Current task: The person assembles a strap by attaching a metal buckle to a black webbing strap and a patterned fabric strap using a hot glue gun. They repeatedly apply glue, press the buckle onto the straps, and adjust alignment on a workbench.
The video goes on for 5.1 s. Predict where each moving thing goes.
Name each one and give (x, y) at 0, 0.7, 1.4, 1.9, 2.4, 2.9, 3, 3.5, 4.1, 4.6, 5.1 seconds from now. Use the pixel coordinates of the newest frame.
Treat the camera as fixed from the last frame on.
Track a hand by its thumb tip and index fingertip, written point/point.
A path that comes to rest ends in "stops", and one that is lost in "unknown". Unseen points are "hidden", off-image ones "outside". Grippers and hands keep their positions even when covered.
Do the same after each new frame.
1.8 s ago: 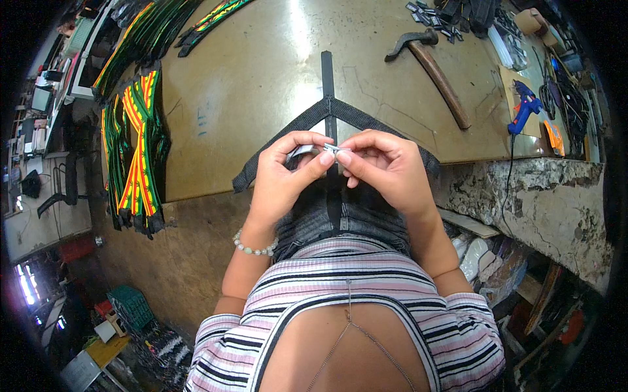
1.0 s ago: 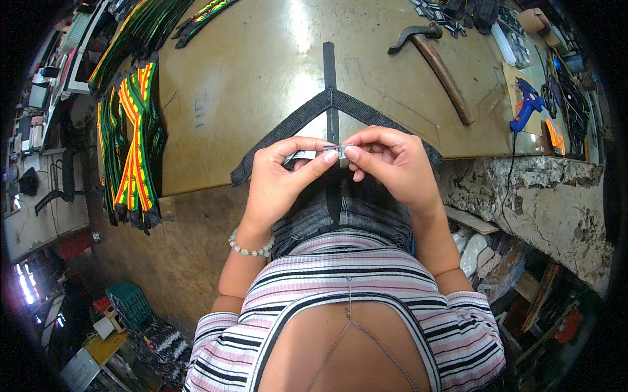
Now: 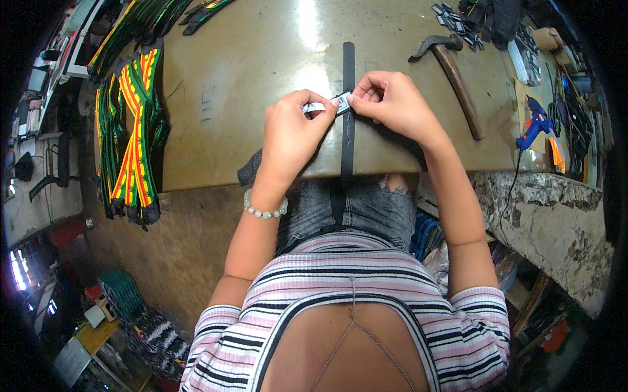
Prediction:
wooden-handled hammer: (452, 76) (452, 76) (452, 76) (452, 76) (438, 110) (378, 97) (412, 88) (442, 84) stops
black Y-shaped webbing strap assembly: (348, 100) (349, 104) (352, 103) (350, 99) (350, 104) (348, 103) (350, 103) (348, 86) hidden hidden hidden
bunch of small white labels: (313, 108) (322, 110) (326, 115) (323, 105) (321, 94) (322, 96) (329, 121) (292, 135) (304, 160) (307, 158) (265, 131)
small white printed label: (342, 102) (346, 100) (339, 105) (339, 104) (339, 104) (339, 104) (340, 104) (329, 94) hidden hidden hidden
left hand: (335, 106)/(322, 107) (335, 108)/(334, 101) (343, 108)/(337, 99) (349, 111)/(348, 92) (320, 102)/(322, 79) (328, 99)/(326, 78) (346, 118)/(334, 94) (314, 128)/(299, 103) (311, 140)/(312, 130) (314, 139)/(313, 132) (284, 107)/(286, 100)
right hand: (351, 102)/(357, 100) (357, 175)/(355, 156) (357, 89)/(353, 82) (415, 17)/(426, 5) (431, 120)/(426, 110) (384, 117)/(397, 122) (412, 103)/(421, 107) (357, 112)/(356, 95) outside outside outside/(359, 0)

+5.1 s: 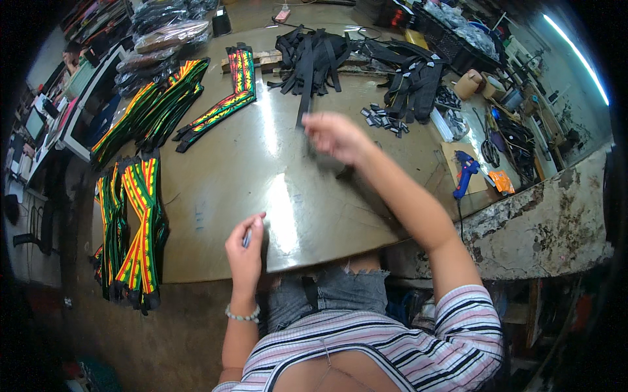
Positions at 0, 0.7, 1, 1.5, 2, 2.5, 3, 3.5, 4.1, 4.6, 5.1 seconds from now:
blue hot glue gun: (466, 170) (466, 170) (466, 170) (466, 170) (339, 177) (325, 170) (460, 141) (469, 166) stops
long narrow black strap: (306, 86) (293, 188) (290, 192) (291, 195) (292, 196) (292, 196) (293, 205) stops
leaf-patterned V-shaped strap with black backing: (244, 97) (244, 97) (244, 97) (244, 97) (244, 97) (244, 97) (244, 97) (243, 95) (252, 126) (288, 185) (291, 194)
bunch of small white labels: (246, 237) (289, 261) (289, 265) (287, 273) (289, 272) (289, 272) (261, 217) (270, 223) (288, 233) (258, 202) (267, 207)
left hand: (259, 219)/(260, 213) (302, 256)/(292, 251) (303, 259)/(299, 251) (303, 270)/(300, 255) (304, 270)/(300, 255) (303, 270)/(300, 257) (279, 218)/(271, 202) (223, 113)/(212, 106) (303, 227)/(286, 215) (273, 193)/(264, 195) (278, 201)/(264, 203)
right hand: (303, 117)/(304, 125) (283, 130)/(285, 133) (273, 120)/(286, 108) (475, 172)/(486, 183) (340, 185)/(344, 173) (321, 176)/(327, 165) (453, 142)/(458, 147) (441, 171)/(435, 173) (283, 155)/(271, 129) (299, 191)/(302, 183) (298, 194)/(303, 191)

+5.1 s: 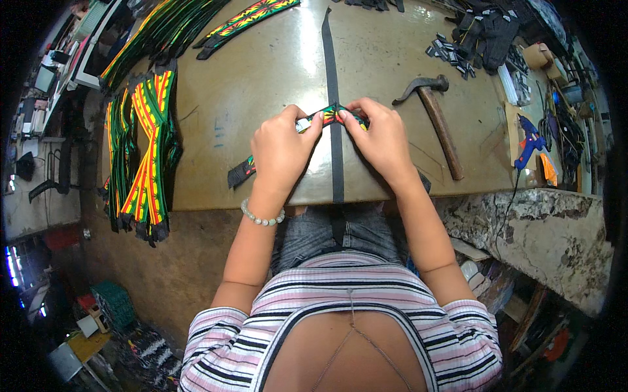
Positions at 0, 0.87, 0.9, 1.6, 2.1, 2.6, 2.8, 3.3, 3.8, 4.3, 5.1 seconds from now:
blue hot glue gun: (531, 140) (535, 134) (536, 130) (380, 88) (398, 132) (525, 134) (528, 142) stops
long narrow black strap: (336, 125) (336, 125) (336, 125) (336, 125) (336, 125) (336, 125) (336, 125) (339, 145) stops
leaf-patterned V-shaped strap with black backing: (334, 114) (334, 114) (333, 114) (333, 115) (333, 115) (337, 115) (339, 117) (341, 139) (347, 140) (343, 133) (343, 133)
bunch of small white labels: (303, 124) (314, 124) (314, 124) (316, 124) (314, 122) (309, 127) (309, 130) (311, 145) (308, 137) stops
small black brand tag: hidden hidden hidden hidden hidden hidden (437, 45) (398, 94) (347, 134) (337, 127) (335, 127)
left hand: (317, 119)/(300, 120) (323, 121)/(323, 112) (324, 121)/(322, 112) (326, 120)/(321, 112) (325, 119)/(320, 111) (322, 122)/(318, 113) (323, 124)/(318, 116) (330, 138)/(328, 126) (336, 134)/(330, 135) (331, 130)/(316, 129) (324, 131)/(323, 124)
right hand: (343, 114)/(350, 112) (525, 121)/(529, 136) (523, 115)/(527, 128) (373, 97)/(396, 82) (408, 131)/(411, 106) (511, 126)/(515, 131) (440, 51)/(443, 46) (404, 93)/(405, 86) (353, 136)/(348, 123) (359, 207)/(346, 186) (341, 208)/(341, 185)

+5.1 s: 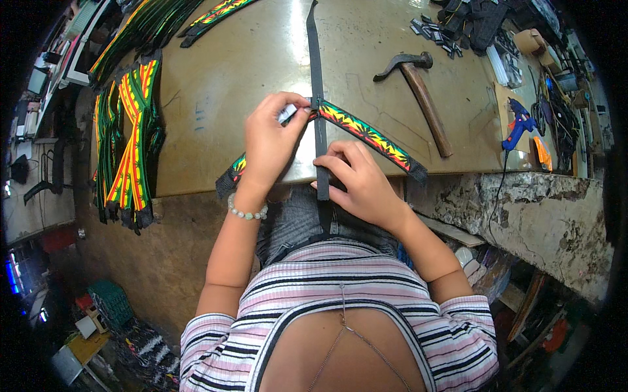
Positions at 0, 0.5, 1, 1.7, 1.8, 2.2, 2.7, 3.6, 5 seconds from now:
wooden-handled hammer: (421, 95) (421, 95) (421, 95) (421, 95) (421, 95) (421, 95) (419, 88) (417, 91) (440, 91)
long narrow black strap: (320, 122) (320, 122) (317, 92) (318, 84) (320, 84) (323, 87) (321, 83) (315, 74) (348, 126)
leaf-patterned V-shaped strap with black backing: (320, 107) (320, 108) (319, 108) (325, 107) (326, 108) (321, 112) (321, 114) (322, 110) (347, 114)
bunch of small white labels: (286, 114) (289, 115) (292, 117) (300, 119) (303, 120) (292, 121) (275, 126) hidden (331, 126)
left hand: (303, 110)/(302, 103) (306, 113)/(301, 107) (310, 114)/(305, 106) (318, 115)/(311, 103) (321, 117)/(313, 101) (311, 113)/(313, 101) (291, 119)/(292, 108) (306, 126)/(295, 122) (338, 123)/(332, 115)
right hand: (322, 187)/(322, 163) (321, 186)/(320, 164) (330, 125)/(320, 111) (316, 92)/(321, 91) (317, 91)/(334, 89) (341, 140)/(323, 119) (419, 94)/(432, 84) (415, 104)/(428, 94) (358, 128)/(351, 106)

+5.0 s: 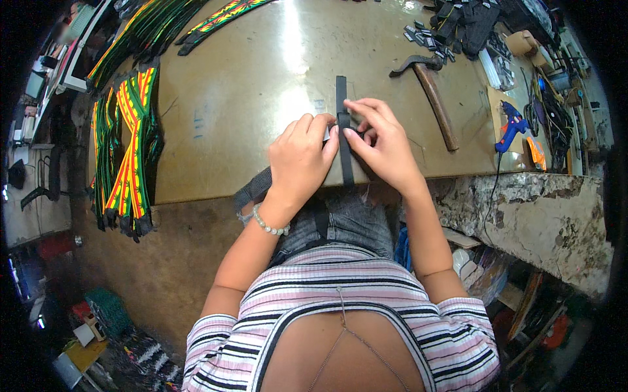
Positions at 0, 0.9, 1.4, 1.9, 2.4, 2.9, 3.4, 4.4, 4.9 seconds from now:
blue hot glue gun: (512, 123) (512, 123) (512, 123) (442, 88) (383, 94) (427, 101) (513, 119) stops
bunch of small white labels: (327, 133) (326, 133) (327, 139) (319, 137) (310, 134) (304, 131) (297, 140) (299, 152) (300, 157)
small white printed label: hidden hidden hidden hidden hidden hidden (277, 104) (344, 137) (340, 142)
left hand: (334, 131)/(328, 122) (325, 133)/(338, 116) (324, 142)/(337, 124) (318, 132)/(317, 120) (320, 131)/(319, 119) (315, 125)/(312, 109) (278, 110)/(292, 84) (335, 143)/(331, 133) (340, 146)/(331, 121)
right hand: (354, 135)/(346, 113) (351, 156)/(346, 147) (488, 133)/(504, 133) (450, 102)/(453, 79) (375, 107)/(388, 77) (440, 114)/(440, 106) (443, 117)/(437, 122) (352, 143)/(358, 144) (356, 140)/(350, 127)

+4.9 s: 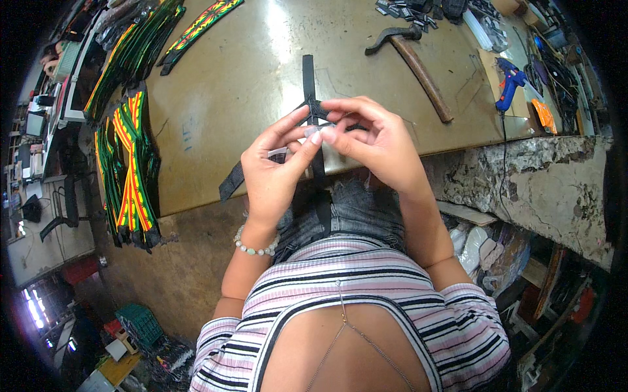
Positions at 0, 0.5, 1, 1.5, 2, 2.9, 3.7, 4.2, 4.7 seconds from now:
long narrow black strap: (312, 110) (312, 110) (312, 110) (312, 110) (312, 110) (312, 110) (316, 95) (302, 68) (308, 70)
bunch of small white labels: (279, 153) (281, 157) (280, 158) (280, 156) (291, 120) (284, 134) hidden hidden hidden
small white printed label: (316, 131) (321, 137) (322, 135) (320, 134) (315, 109) (315, 110) (319, 111) stops
left hand: (316, 135)/(305, 112) (317, 143)/(314, 137) (312, 143)/(311, 138) (311, 142)/(308, 139) (306, 113)/(297, 114) (302, 129)/(298, 120) (308, 115)/(296, 107) (309, 117)/(307, 103) (298, 114)/(299, 98)
right hand: (329, 127)/(324, 114) (331, 138)/(323, 129) (331, 135)/(325, 128) (328, 133)/(322, 129) (317, 113)/(332, 116) (315, 113)/(332, 117) (316, 80)/(303, 73) (329, 25)/(335, 16) (401, 90)/(405, 98)

